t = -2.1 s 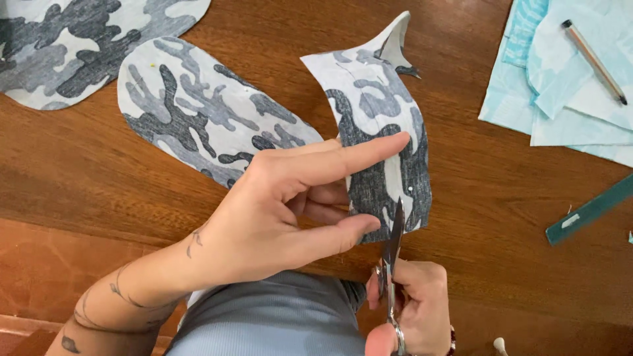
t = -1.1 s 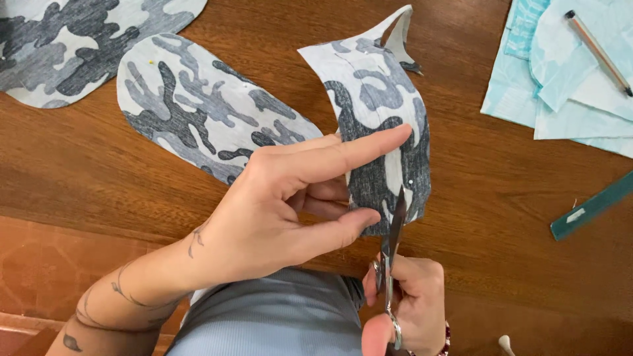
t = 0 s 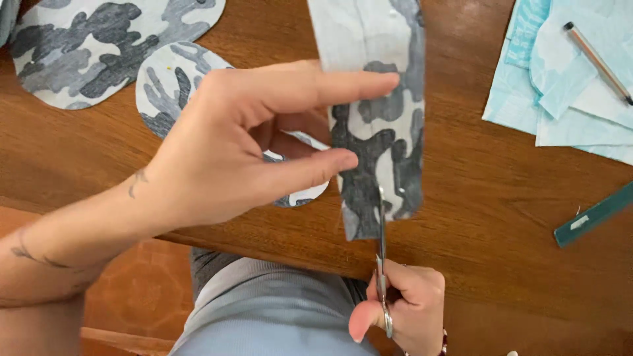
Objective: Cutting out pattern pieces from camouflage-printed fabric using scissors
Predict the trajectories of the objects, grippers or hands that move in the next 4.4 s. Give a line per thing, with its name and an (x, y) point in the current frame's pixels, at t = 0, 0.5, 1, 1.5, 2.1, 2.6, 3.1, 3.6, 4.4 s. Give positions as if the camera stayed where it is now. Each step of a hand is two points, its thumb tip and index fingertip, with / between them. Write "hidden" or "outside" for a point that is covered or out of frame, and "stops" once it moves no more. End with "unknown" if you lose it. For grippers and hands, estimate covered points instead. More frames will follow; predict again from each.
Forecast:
silver metal scissors: (382, 262) (398, 271) (398, 264) (396, 262) (403, 259) (407, 252) (406, 263) (408, 253) (418, 232)
narrow camouflage fabric strip: (398, 119) (455, 136) (461, 126) (458, 126) (464, 171) (467, 162) (464, 152) (460, 153) (470, 163)
camouflage fabric offcut: (344, 64) (405, 79) (408, 76) (406, 70) (428, 112) (429, 105) (413, 133) (414, 164) (421, 168)
left hand: (354, 161)/(387, 86) (385, 201)/(447, 148) (388, 194)/(448, 148) (414, 180)/(461, 116) (395, 199)/(473, 150) (395, 192)/(472, 144) (401, 175)/(462, 125) (392, 177)/(469, 138) (381, 191)/(479, 128)
right hand: (355, 330)/(382, 308) (380, 341)/(378, 302) (368, 325)/(385, 307) (359, 319)/(383, 301) (372, 328)/(380, 293) (364, 312)/(381, 290) (362, 321)/(379, 292) (362, 268)/(369, 288) (357, 304)/(392, 295)

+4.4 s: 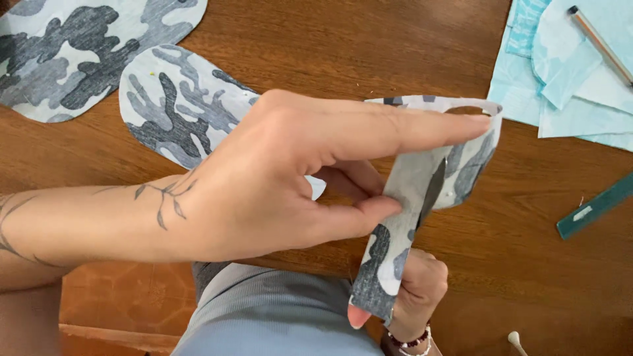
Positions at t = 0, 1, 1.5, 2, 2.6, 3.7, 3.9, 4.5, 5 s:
silver metal scissors: (415, 232) (376, 239) (421, 276) (403, 251) (400, 232) (420, 261) (424, 263) (423, 255) (421, 249)
narrow camouflage fabric strip: (465, 173) (422, 171) (374, 151) (384, 184) (382, 194) (342, 219) (332, 231) (326, 226) (324, 223)
camouflage fabric offcut: (413, 178) (386, 170) (329, 162) (341, 139) (337, 141) (380, 144) (374, 162) (364, 159) (360, 155)
left hand: (372, 200)/(474, 137) (430, 220)/(417, 122) (396, 107)/(419, 113) (398, 190)/(371, 176) (398, 192)/(391, 174) (391, 206)/(351, 209) (382, 216)/(334, 218) (380, 211)/(334, 213) (378, 208)/(347, 213)
right hand: (354, 309)/(390, 296) (335, 286)/(366, 277) (388, 308)/(378, 307) (394, 327)/(388, 275) (372, 309)/(380, 278) (426, 340)/(409, 295) (437, 349)/(429, 302) (417, 341)/(437, 302) (408, 326)/(445, 303)

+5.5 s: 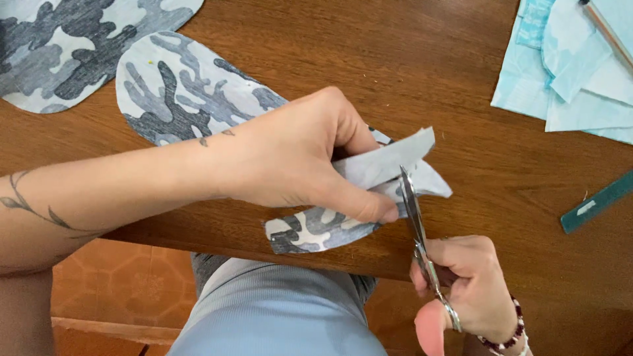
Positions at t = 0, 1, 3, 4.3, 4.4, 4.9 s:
silver metal scissors: (422, 252) (470, 201) hidden (493, 134) (480, 118) (467, 114)
narrow camouflage fabric strip: (334, 223) (332, 216) (331, 199) (359, 156) (358, 142) (341, 94)
camouflage fabric offcut: (396, 160) (428, 131) outside stops
left hand: (391, 216)/(369, 215) (391, 223)/(373, 204) (366, 175)/(367, 169) (385, 134)/(408, 95) (383, 117)/(402, 79) (362, 57)/(382, 22)
right hand: (434, 331)/(426, 288) (458, 265)/(443, 258) unknown

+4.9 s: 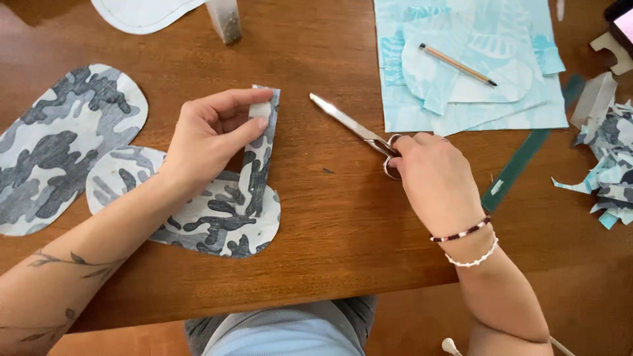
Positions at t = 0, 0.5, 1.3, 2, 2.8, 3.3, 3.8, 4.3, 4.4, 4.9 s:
silver metal scissors: (370, 138) (349, 116) (343, 105) stops
narrow camouflage fabric strip: (259, 151) (253, 152) (249, 161) (252, 165) (260, 181) (252, 180) (254, 178) (278, 185) stops
left hand: (264, 123)/(273, 96) (257, 124)/(273, 104) (254, 138)/(275, 126) (255, 139)/(275, 127) (281, 156)/(292, 139) (273, 155)/(284, 138) (275, 152)/(286, 138) (289, 163)/(297, 136) (289, 162)/(296, 127) (285, 166)/(294, 124)
right hand: (394, 162)/(399, 160) (329, 178)/(340, 171) (327, 181)/(319, 160) (328, 173)/(334, 176) outside (503, 170)/(510, 158) (502, 170)/(496, 158) outside (610, 140)/outside (297, 164)/(293, 146)

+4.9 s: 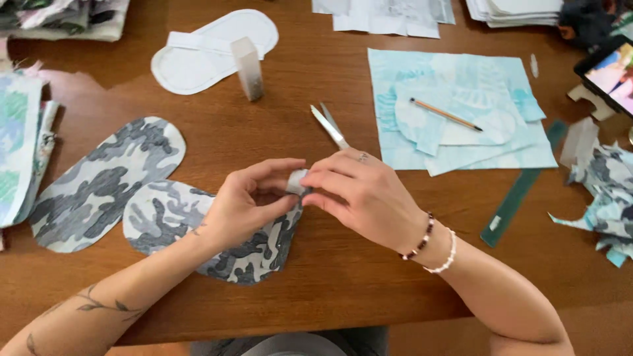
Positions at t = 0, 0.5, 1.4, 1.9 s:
narrow camouflage fabric strip: (290, 213) (306, 161) (282, 170) (292, 162)
left hand: (296, 200)/(305, 165) (287, 199)/(295, 176) (291, 200)/(295, 204) (279, 200)/(298, 179)
right hand: (307, 197)/(303, 181) (328, 133)/(332, 137) (298, 191)/(302, 188) (276, 69)/(275, 74)

